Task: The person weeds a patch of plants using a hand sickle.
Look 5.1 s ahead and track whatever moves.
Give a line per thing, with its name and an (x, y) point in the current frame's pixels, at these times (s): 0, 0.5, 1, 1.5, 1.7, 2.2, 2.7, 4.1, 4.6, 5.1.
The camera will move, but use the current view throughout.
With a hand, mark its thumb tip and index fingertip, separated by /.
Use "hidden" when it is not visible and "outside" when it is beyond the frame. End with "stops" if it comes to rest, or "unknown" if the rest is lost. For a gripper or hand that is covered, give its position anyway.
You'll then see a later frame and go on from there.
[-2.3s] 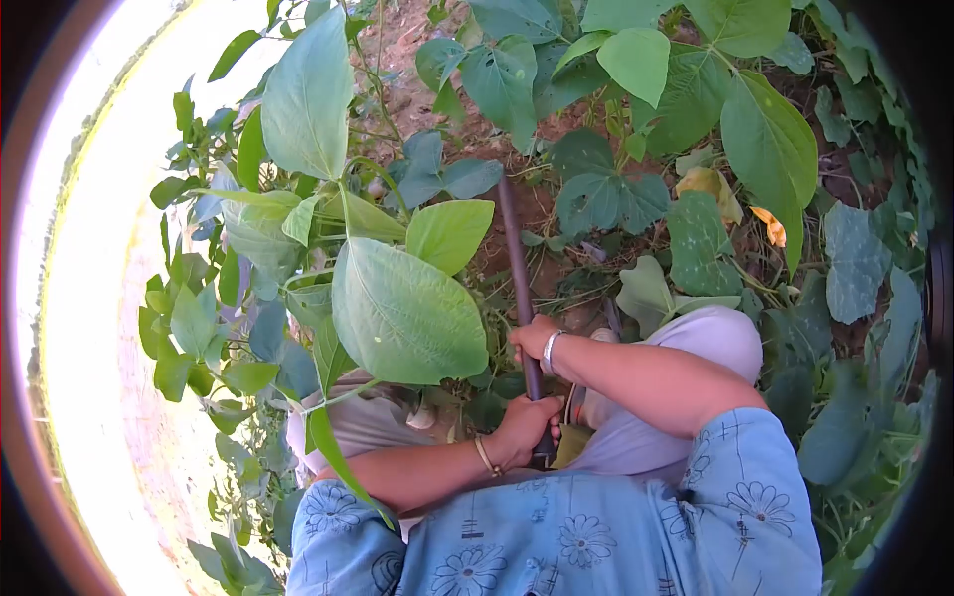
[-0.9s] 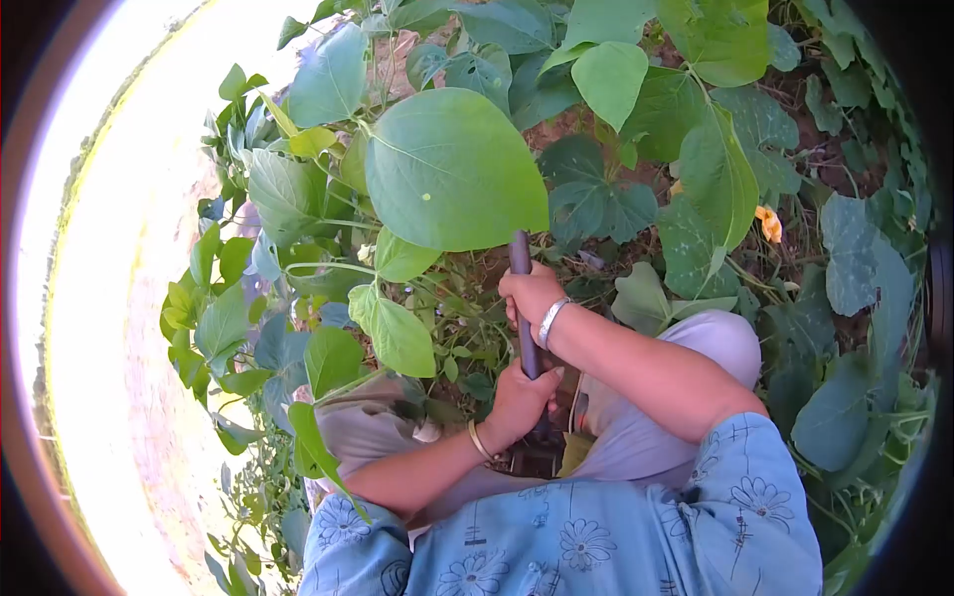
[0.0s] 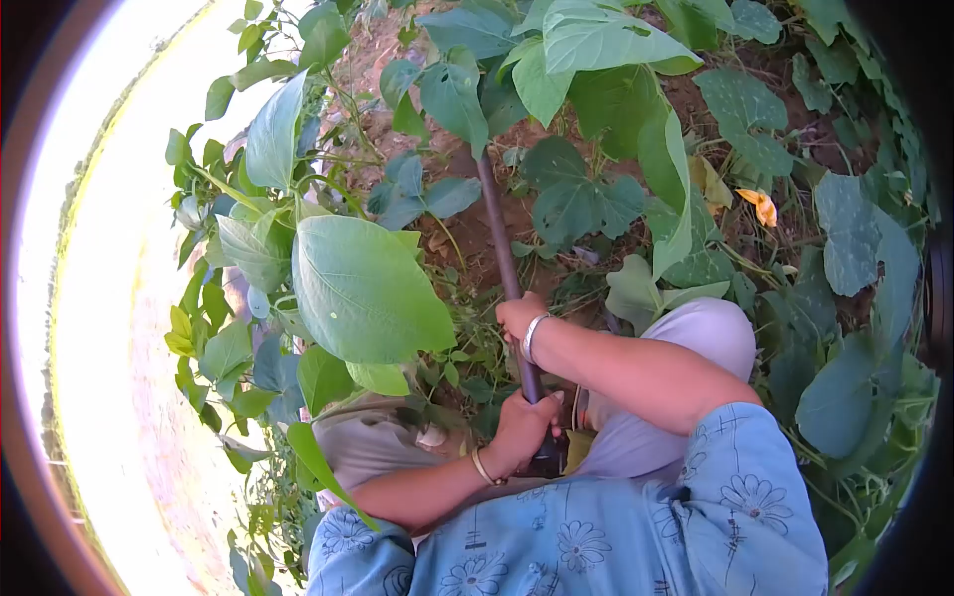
long-handled weeding tool with dark brown handle: (510, 283) (515, 299) (516, 273) (516, 295) (506, 314) (507, 242) (513, 307) (501, 264) (518, 304) (511, 267)
left hand: (563, 394)/(558, 407) (561, 393)/(558, 403) (564, 388)/(557, 396) (560, 381)/(556, 391) (557, 412)/(552, 426) (548, 354)/(540, 355) (558, 410)/(549, 424) (524, 384)/(522, 397) (549, 402)/(539, 418) (552, 381)/(548, 390)
right hand: (501, 315)/(509, 312) (513, 328)/(518, 321) (504, 304)/(513, 301) (501, 320)/(512, 320) (496, 348)/(503, 347) (488, 266)/(494, 263) (499, 343)/(506, 345) (483, 296)/(482, 298) (508, 332)/(519, 329) (492, 279)/(498, 279)

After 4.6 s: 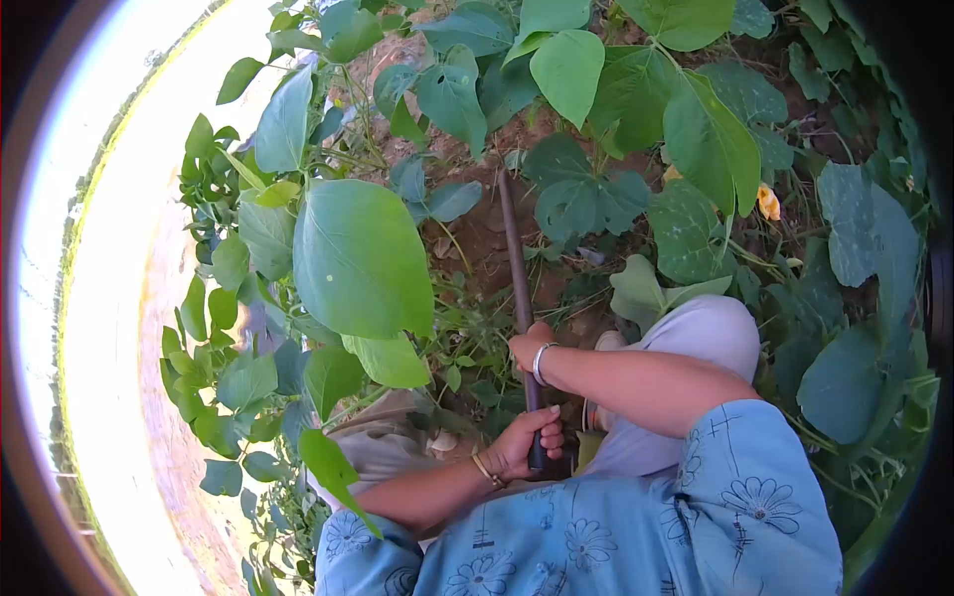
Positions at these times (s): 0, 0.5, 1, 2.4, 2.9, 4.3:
long-handled weeding tool with dark brown handle: (523, 308) (514, 273) (526, 320) (513, 281) (522, 306) (523, 297)
left hand: (556, 407)/(546, 423) (557, 386)/(554, 395) (569, 416)/(559, 433) (563, 397)/(561, 404) (568, 407)/(559, 421) (566, 402)/(557, 421)
right hand: (514, 337)/(525, 333) (495, 285)/(501, 285) (519, 350)/(523, 353) (499, 307)/(507, 299) (519, 342)/(527, 345) (512, 333)/(519, 330)

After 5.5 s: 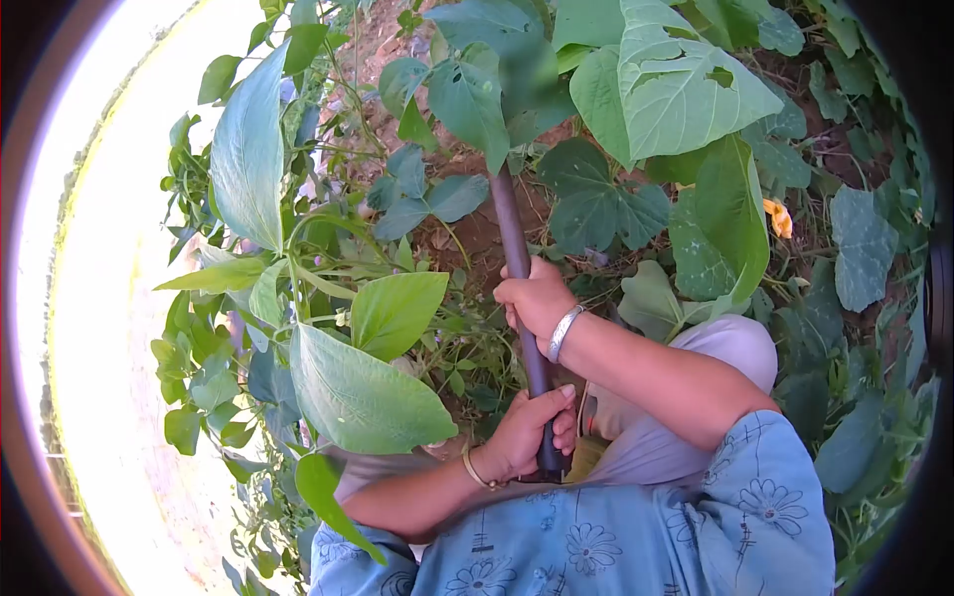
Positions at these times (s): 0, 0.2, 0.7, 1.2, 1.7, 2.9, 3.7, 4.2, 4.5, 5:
long-handled weeding tool with dark brown handle: (519, 268) (507, 244) (528, 311) (503, 218) (511, 314) (522, 288) (512, 307) (520, 278) (519, 278) (521, 261)
left hand: (569, 390)/(565, 410) (559, 349)/(555, 368) (570, 413)/(567, 431) (552, 329)/(546, 350) (561, 408)/(557, 425) (579, 388)/(575, 407) (571, 393)/(569, 406) (544, 319)/(552, 384) (552, 282)/(531, 329) (557, 267)/(554, 281)
right hand: (499, 296)/(507, 281) (491, 263)/(497, 247) (516, 344)/(524, 345) (484, 234)/(494, 222) (503, 349)/(510, 348) (513, 318)/(520, 316) (509, 336)/(517, 338) (536, 327)/(536, 337) (554, 350)/(553, 361) (555, 384)/(557, 372)

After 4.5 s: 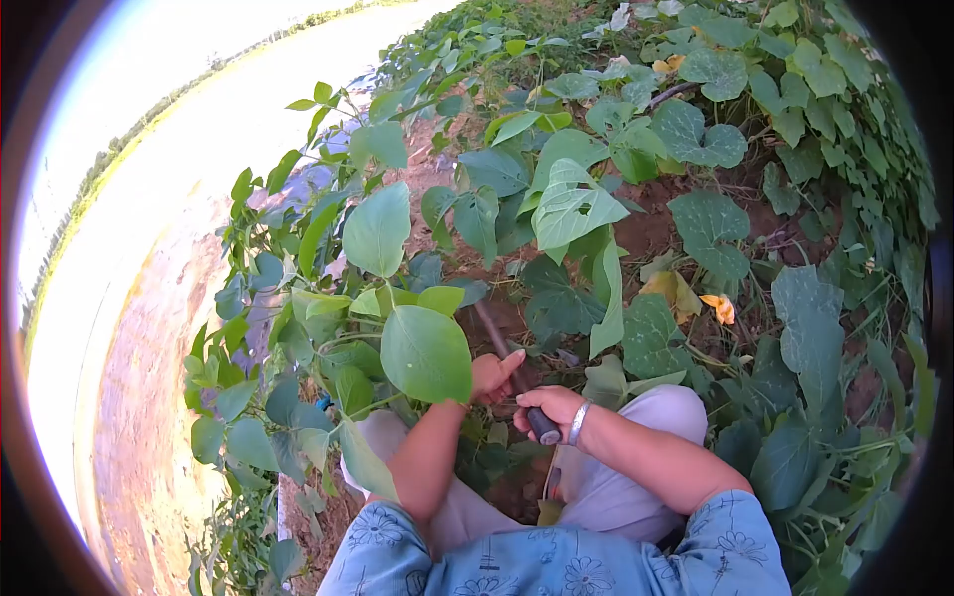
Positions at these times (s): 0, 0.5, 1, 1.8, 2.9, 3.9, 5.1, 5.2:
long-handled weeding tool with dark brown handle: (499, 346) (501, 331) (490, 359) (486, 316) (500, 342) (498, 354) (509, 374) (496, 360)
left hand: (523, 352)/(506, 389) (527, 341)/(524, 351) (516, 374)/(517, 381) (513, 341)/(508, 348) (522, 365)/(522, 372) stops
right hand: (520, 394)/(519, 404) (518, 409)/(520, 404) (509, 437)/(517, 443) (504, 410)/(505, 408) (505, 420)/(509, 422) (511, 426)/(516, 428) stops

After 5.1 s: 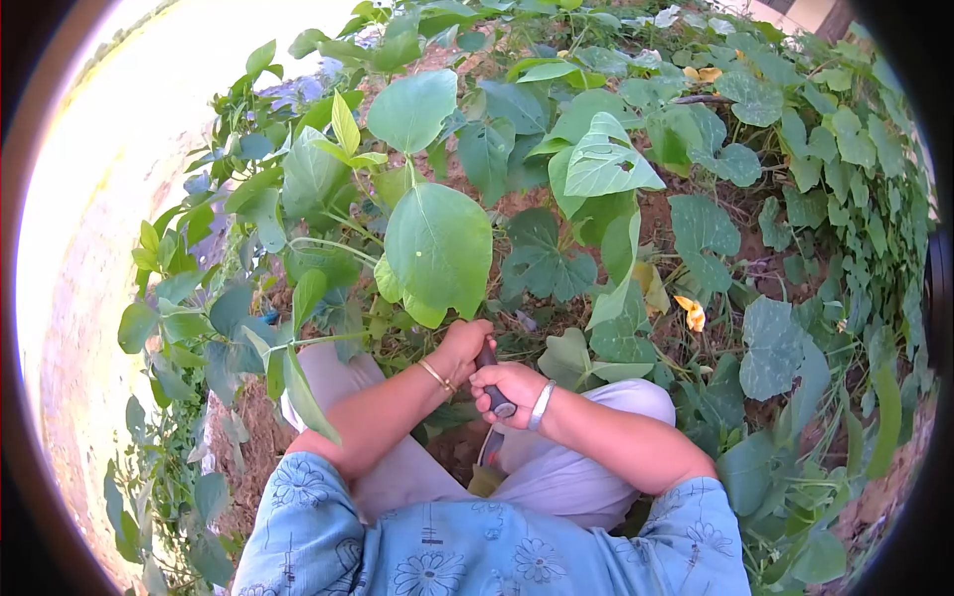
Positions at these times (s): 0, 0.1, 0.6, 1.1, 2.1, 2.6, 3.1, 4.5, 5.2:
long-handled weeding tool with dark brown handle: (477, 325) (468, 307) (474, 259) (466, 301) (480, 299) (489, 237) (492, 312) (475, 265) (468, 309)
left hand: (491, 323)/(491, 331) (496, 319)/(494, 326) (487, 282)/(486, 288) (492, 329)/(493, 338) (500, 327)/(500, 340) (501, 266)/(504, 275) (508, 345)/(507, 355) (500, 306)/(496, 311) (494, 339)/(493, 349)
right hand: (473, 379)/(476, 380) (478, 377)/(482, 381) (473, 348)/(472, 348) (475, 378)/(478, 383) (475, 367)/(480, 372) (485, 340)/(491, 327) (475, 394)/(479, 394) (476, 376)/(479, 362) (474, 399)/(477, 399)

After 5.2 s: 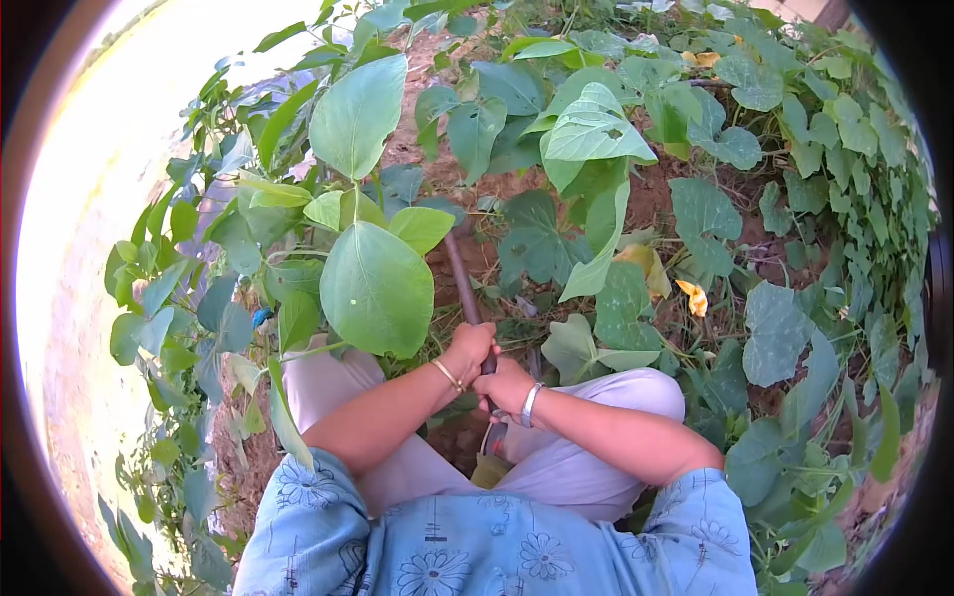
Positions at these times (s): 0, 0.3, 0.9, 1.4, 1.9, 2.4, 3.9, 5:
long-handled weeding tool with dark brown handle: (467, 295) (464, 256) (476, 287) (466, 232) (463, 305) (470, 289) (471, 233) (465, 243)
left hand: (494, 326)/(494, 336) (493, 289)/(489, 296) (495, 322)/(495, 334) (492, 275)/(488, 279) (488, 340)/(489, 348) (494, 317)/(493, 326) (494, 268)/(489, 270) (489, 289)/(487, 296)
right hand: (475, 389)/(478, 388) (475, 364)/(474, 356) (474, 373)/(476, 375) (473, 357)/(475, 345) (472, 401)/(476, 399) (474, 379)/(477, 378) (480, 336)/(481, 322) (472, 352)/(473, 345)

